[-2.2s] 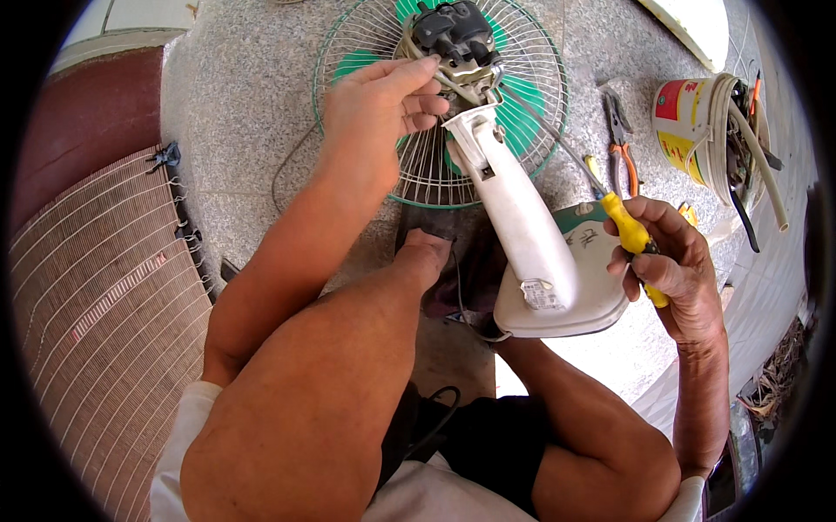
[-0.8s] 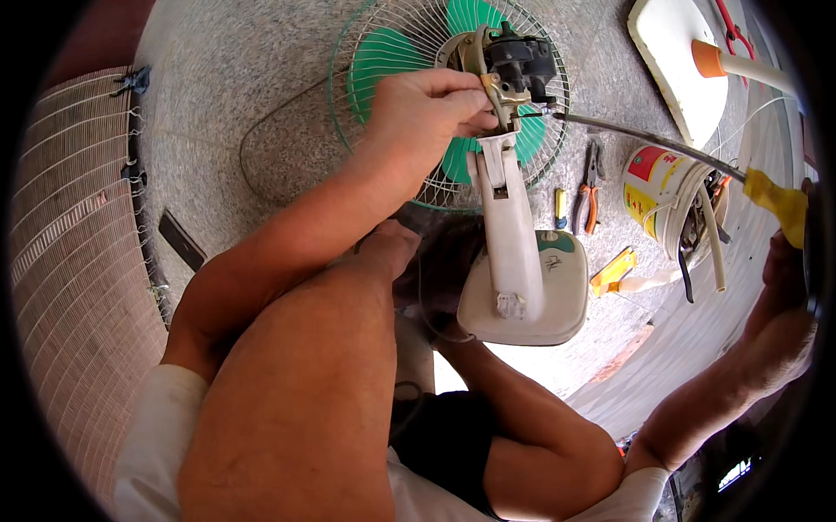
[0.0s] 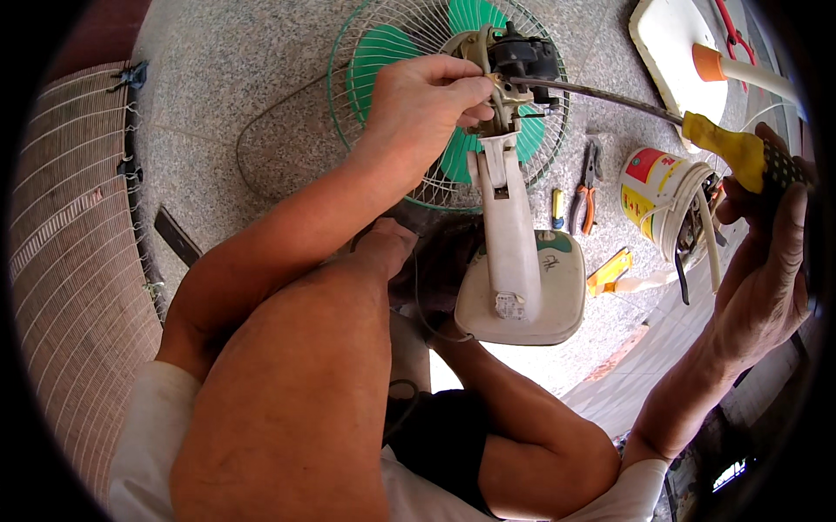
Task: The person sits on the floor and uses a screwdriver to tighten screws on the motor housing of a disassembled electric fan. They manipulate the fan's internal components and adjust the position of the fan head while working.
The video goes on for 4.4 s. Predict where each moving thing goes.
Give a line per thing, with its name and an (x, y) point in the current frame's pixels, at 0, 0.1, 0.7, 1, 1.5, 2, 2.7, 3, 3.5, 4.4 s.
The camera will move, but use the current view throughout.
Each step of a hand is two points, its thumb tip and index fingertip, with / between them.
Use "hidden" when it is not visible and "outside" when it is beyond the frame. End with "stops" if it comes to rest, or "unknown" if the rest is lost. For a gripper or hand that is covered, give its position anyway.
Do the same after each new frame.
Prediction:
long screwdriver with yellow and black handle: (698, 129) (698, 128) (716, 152) (709, 139) (711, 127) (701, 127) (699, 130) (701, 131) (700, 135) (694, 136)
right hand: (797, 204)/(768, 131) (798, 201)/(770, 128) (786, 202)/(767, 174) (788, 206)/(766, 165) (790, 199)/(775, 147) (795, 210)/(778, 142) unknown

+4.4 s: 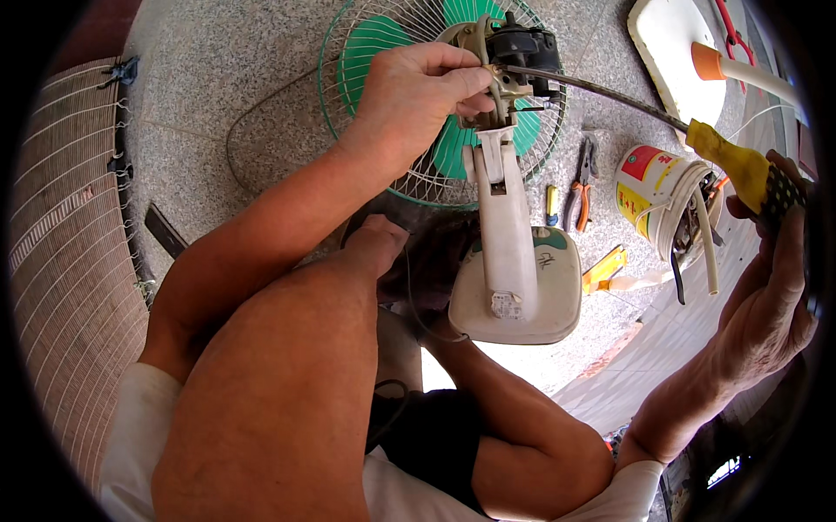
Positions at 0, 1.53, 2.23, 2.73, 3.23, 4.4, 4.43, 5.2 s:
long screwdriver with yellow and black handle: (699, 136) (681, 94) (695, 99) (700, 106) (703, 112) (700, 96) (701, 97) (710, 111)

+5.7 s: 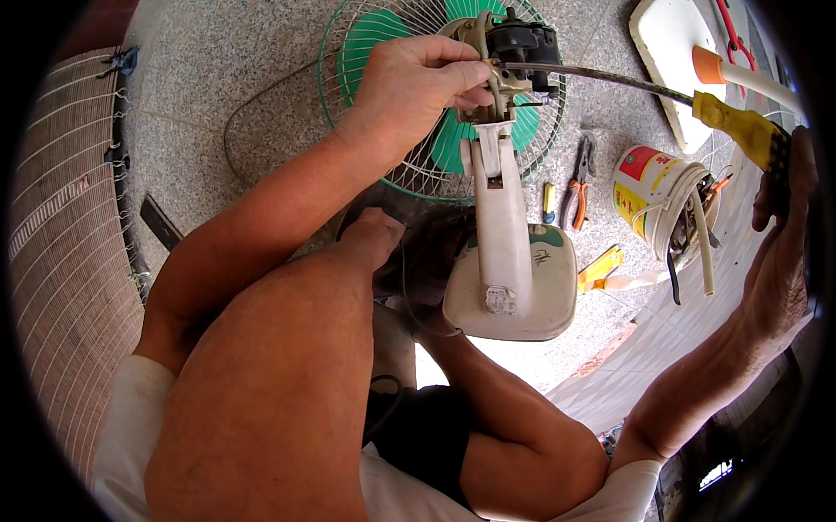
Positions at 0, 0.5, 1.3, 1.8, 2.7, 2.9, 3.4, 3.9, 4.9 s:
long screwdriver with yellow and black handle: (705, 108) (707, 107) (701, 108) (700, 110) (697, 113) (689, 119) (714, 162) (699, 170) (696, 149)

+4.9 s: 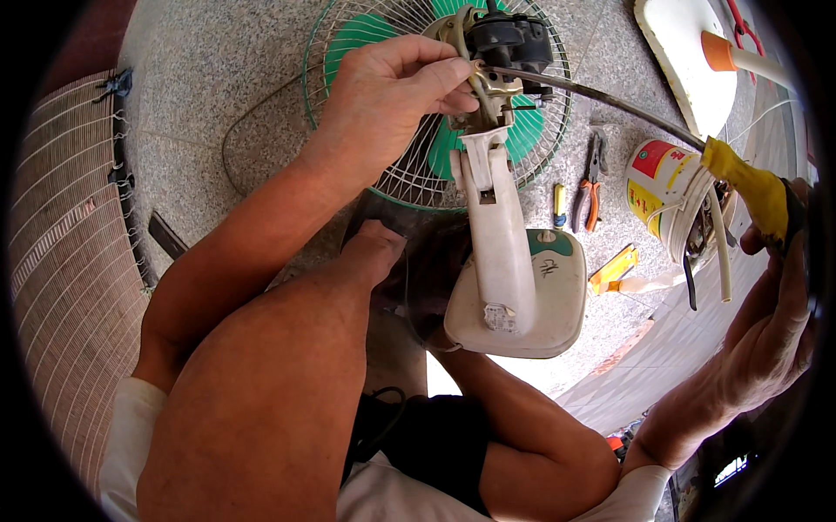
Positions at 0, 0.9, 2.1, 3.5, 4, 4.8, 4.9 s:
long screwdriver with yellow and black handle: (717, 157) (715, 153) (718, 155) (772, 204) (614, 251) (572, 230) (581, 221)
left hand: (463, 66)/(468, 66) (462, 66)/(468, 67) (463, 65)/(471, 67) (457, 62)/(463, 63) (437, 47)/(441, 46) (418, 54)/(429, 69) (412, 53)/(423, 68)

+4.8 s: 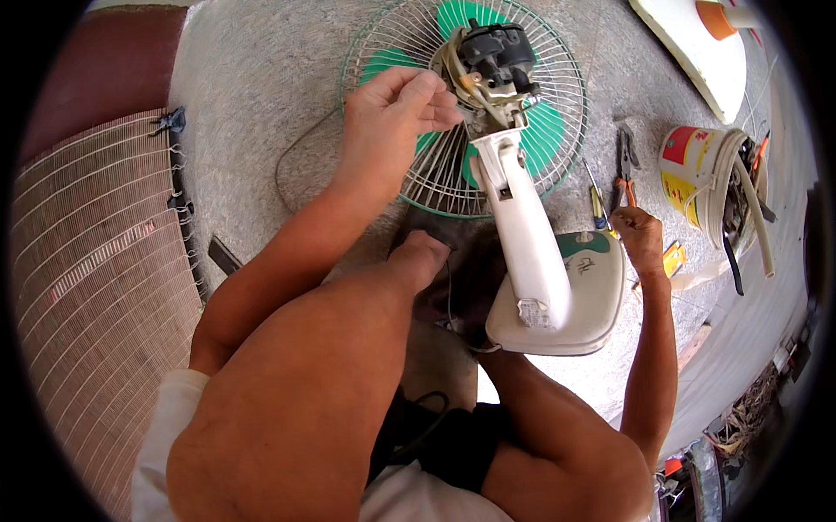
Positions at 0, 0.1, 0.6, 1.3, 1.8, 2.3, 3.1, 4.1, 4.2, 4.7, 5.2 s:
pale yellow screwdriver with blue tape: (597, 209) (597, 209) (597, 209) (618, 203) (643, 182) (672, 190) (654, 235) (629, 214) (625, 213) (619, 208) (621, 219)
reversible screwdriver shaft with black collar: hidden hidden hidden hidden hidden (637, 191) (609, 241) (532, 139) (536, 152) (583, 185) (566, 201)
left hand: (430, 75)/(443, 87) (424, 76)/(438, 87) (415, 68)/(427, 77) (409, 63)/(425, 67) (430, 57)/(448, 56) (602, 175)/(598, 158) (601, 272)/(565, 260) (575, 167)/(594, 147) (574, 178)/(594, 158) (562, 211)/(595, 145) (522, 193)/(526, 193)
right hand: (615, 219)/(618, 212) (604, 217)/(610, 210) (609, 215)/(617, 209) (608, 209)/(615, 203) (634, 183)/(636, 163) (710, 178)/(669, 158) (699, 208)/(655, 202) (660, 210)/(637, 205) (656, 209)/(634, 204) (648, 203)/(621, 208) (657, 214)/(628, 214)

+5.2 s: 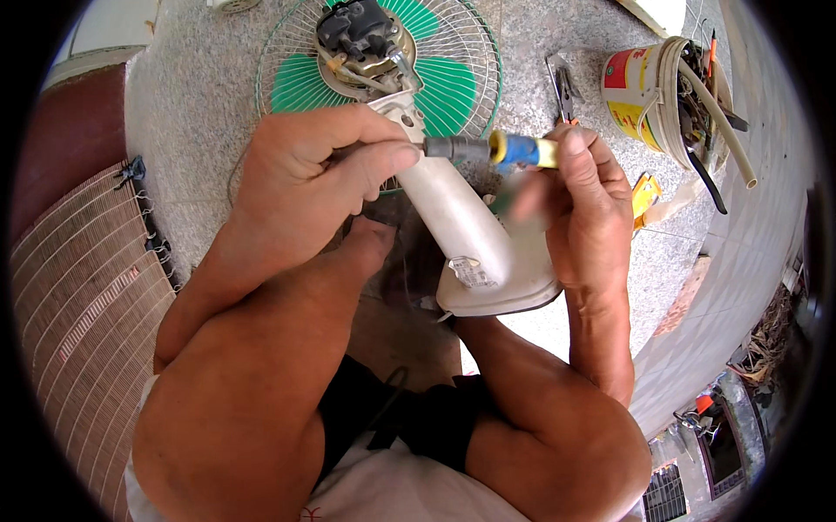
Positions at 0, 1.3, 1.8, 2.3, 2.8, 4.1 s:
pale yellow screwdriver with blue tape: (522, 150) (546, 92) outside outside (391, 5) (400, 9)
reversible screwdriver shaft with black collar: (453, 147) (483, 93) outside (344, 29) (350, 36) (358, 35)
left hand: (396, 152)/(404, 151) (364, 124)/(365, 117) (368, 89)/(363, 77) (360, 82)/(360, 70) stops
right hand: (574, 136)/(543, 146) (590, 79)/(589, 79) outside outside (401, 3)/outside (415, 12)/outside

